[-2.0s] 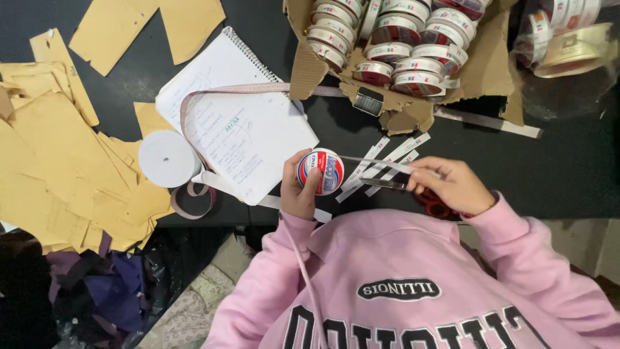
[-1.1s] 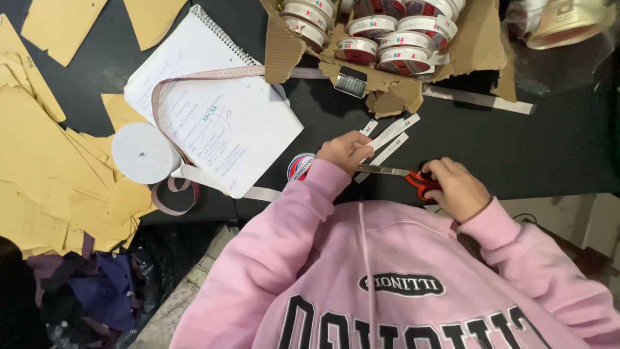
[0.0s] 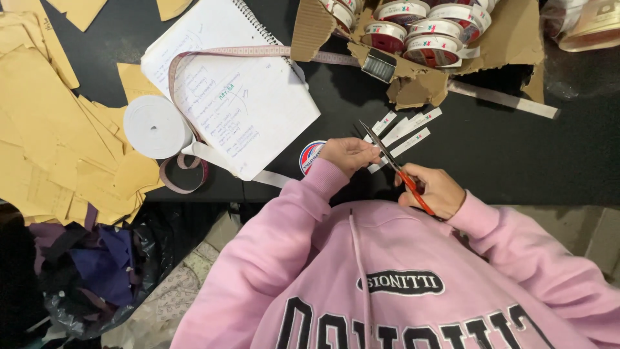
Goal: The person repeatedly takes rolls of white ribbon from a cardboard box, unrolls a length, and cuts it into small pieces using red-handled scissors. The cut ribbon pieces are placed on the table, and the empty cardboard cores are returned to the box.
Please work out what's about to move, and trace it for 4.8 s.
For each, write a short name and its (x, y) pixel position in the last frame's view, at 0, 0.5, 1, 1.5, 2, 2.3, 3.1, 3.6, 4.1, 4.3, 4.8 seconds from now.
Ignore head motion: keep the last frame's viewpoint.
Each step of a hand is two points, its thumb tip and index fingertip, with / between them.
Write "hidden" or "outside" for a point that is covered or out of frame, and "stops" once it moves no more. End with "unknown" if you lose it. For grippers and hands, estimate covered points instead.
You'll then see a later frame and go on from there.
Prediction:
red-handled scissors: (395, 169) (400, 169) (439, 152) hidden hidden hidden (448, 163) stops
white ribbon roll with red label: (313, 157) (313, 157) (324, 162) (375, 172) (409, 156) (415, 142) outside (424, 38) (398, 13) stops
left hand: (376, 150)/(378, 152) (376, 155)/(374, 151) (324, 170)/(302, 163) (348, 166)/(349, 165) (394, 176)/(395, 144) (412, 161)/(397, 145) outside (412, 30)/(423, 17) (389, 59)/(393, 48) (370, 88)/(372, 84) (387, 107)/(386, 102)
right hand: (397, 203)/(402, 187) (398, 205)/(411, 193) (454, 184)/(456, 156) (393, 159)/(367, 147) (432, 160)/(435, 141) (433, 155)/(453, 118) (444, 45)/(453, 9) (441, 61)/(443, 42) (567, 16)/(573, 9) (581, 12)/outside outside

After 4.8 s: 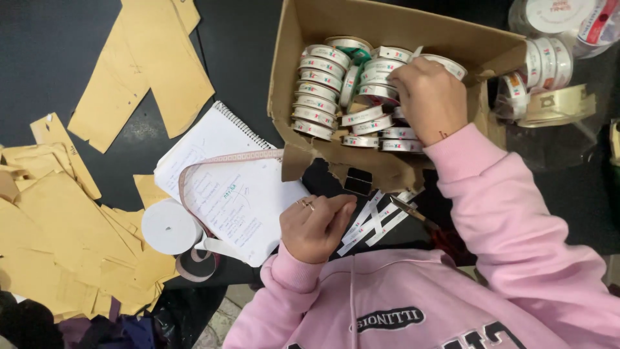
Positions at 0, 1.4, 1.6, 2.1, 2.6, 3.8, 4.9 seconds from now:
red-handled scissors: (429, 225) (429, 225) (429, 225) (424, 226) (419, 228) (378, 269) (372, 263)
white ribbon roll with red label: (378, 93) (374, 85) (397, 97) (368, 223) (316, 255) (329, 273) (329, 272)
left hand: (351, 201)/(348, 199) (329, 215)/(322, 214) (340, 209)/(326, 189) (351, 247)/(349, 227) (329, 252)/(326, 246) (338, 273)/(333, 260) (338, 272)/(334, 263)
right hand: (396, 85)/(395, 84) (389, 96)/(396, 78) (415, 117)/(426, 99) (395, 218)/(391, 209) (428, 247)/(431, 227) (387, 286)/(382, 290) (383, 289)/(380, 286)

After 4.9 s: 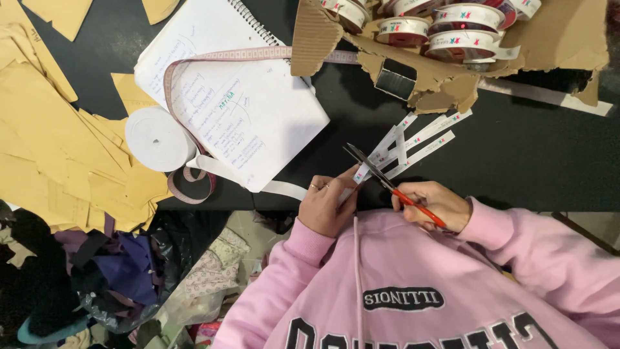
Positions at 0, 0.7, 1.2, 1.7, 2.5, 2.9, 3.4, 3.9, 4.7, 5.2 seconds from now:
red-handled scissors: (392, 188) (406, 184) (428, 169) (430, 173) stops
white ribbon roll with red label: (344, 194) (354, 193) (387, 175) (490, 25) outside outside outside stops
white ribbon roll with red label: outside outside outside outside outside outside outside outside (444, 158) (319, 144)
left hand: (354, 195)/(351, 184) (352, 195)/(349, 181) (379, 179)/(389, 169) (395, 169)/(380, 134) (387, 160)/(385, 152) (384, 161)/(388, 152) (367, 157)/(383, 148) (369, 157)/(384, 149) (413, 159)/(430, 130) (318, 155)/(300, 135)
right hand: (404, 214)/(399, 213) (412, 219)/(413, 200) (428, 186)/(422, 155) (526, 41)/(561, 6) (481, 10)/outside (465, 2)/outside outside outside (461, 192)/(509, 157) (429, 162)/(418, 148)

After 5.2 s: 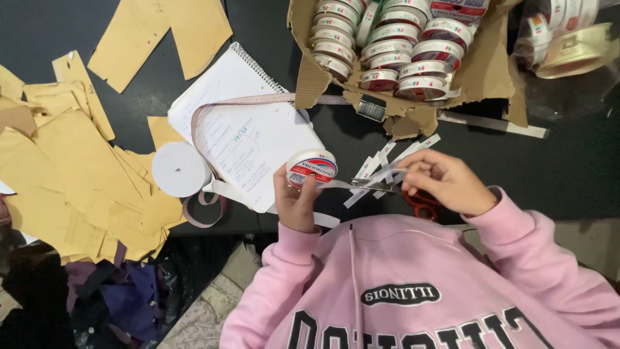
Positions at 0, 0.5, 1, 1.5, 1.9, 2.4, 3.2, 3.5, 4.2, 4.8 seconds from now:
red-handled scissors: (402, 193) (395, 184) (403, 186) (379, 189) (375, 190) (409, 180) hidden hidden (416, 190) (416, 190)
white ribbon roll with red label: (312, 169) (310, 173) (308, 171) (314, 169) (314, 169) (318, 178) (386, 179) (413, 171) (457, 125) (425, 104)
left hand: (311, 177)/(296, 161) (320, 187)/(318, 179) (334, 169)/(334, 164) (349, 177)/(350, 180) (350, 181)/(352, 183) (317, 185)/(293, 172) (376, 189)/(376, 180) (394, 182)/(389, 169) (425, 188)/(432, 172) (409, 191)/(414, 178)
right hand: (408, 181)/(398, 169) (427, 203)/(419, 180) (430, 213)/(417, 193) (386, 218)/(383, 205) (385, 222)/(389, 206) (422, 209)/(427, 188) (400, 184)/(402, 160) (432, 180)/(423, 158) (463, 133)/(480, 93) (465, 122)/(456, 83)

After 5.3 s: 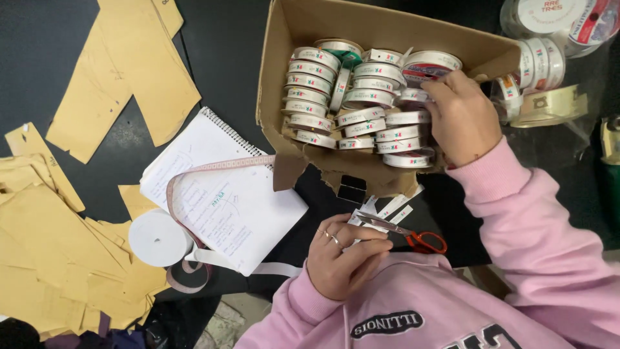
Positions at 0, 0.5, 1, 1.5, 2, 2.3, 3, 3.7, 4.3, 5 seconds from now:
red-handled scissors: (405, 233) (405, 233) (405, 233) (405, 233) (405, 233) (405, 233) (405, 233) (395, 230) (399, 252) (365, 255)
white ribbon roll with red label: (430, 68) (430, 68) (430, 68) (424, 69) (389, 192) (379, 246) (294, 241) (286, 244) stops
left hand: (383, 253)/(386, 245) (374, 246)/(374, 239) (376, 245)/(376, 238) (380, 255)/(380, 249) (384, 244)/(366, 214) (364, 268)/(336, 216) (292, 251)/(277, 236) (368, 209)/(358, 208) (334, 229)/(323, 225) (335, 230)/(341, 230)
right hand: (429, 104)/(424, 85) (439, 108)/(431, 95) (435, 108)/(429, 95) (447, 83)/(444, 74) (419, 214)/(428, 209) (403, 263)/(415, 259) (402, 234)/(400, 223) (415, 252)/(409, 229) (411, 275)/(407, 264) (376, 276)/(370, 267)

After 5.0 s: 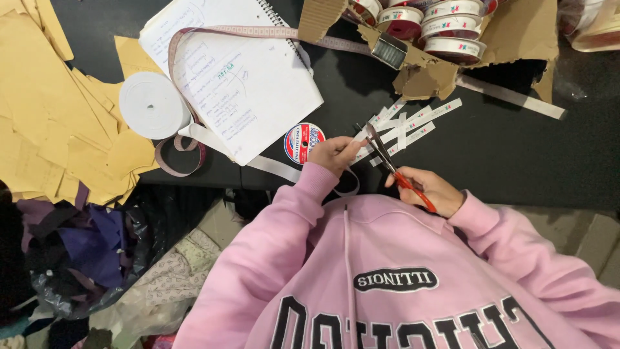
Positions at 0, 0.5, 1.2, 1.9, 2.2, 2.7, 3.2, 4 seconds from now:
red-handled scissors: (393, 171) (389, 168) (390, 169) (426, 146) stops
white ribbon roll with red label: (304, 142) (304, 142) (304, 142) (304, 142) (304, 142) (304, 149) (310, 144) (323, 146)
left hand: (360, 143)/(365, 146) (367, 152)/(366, 153) (369, 152)/(369, 154) (310, 150)/(302, 139) (355, 165)/(344, 157) (284, 152)/(282, 152) (296, 150)/(293, 148) (310, 151)/(305, 149)
right hand: (398, 197)/(390, 189) (389, 200)/(392, 186) (389, 203)/(398, 190) (440, 178)/(446, 150) (353, 164)/(345, 128) (320, 130)/(320, 127) (341, 135)/(334, 132) (338, 149)/(336, 140)

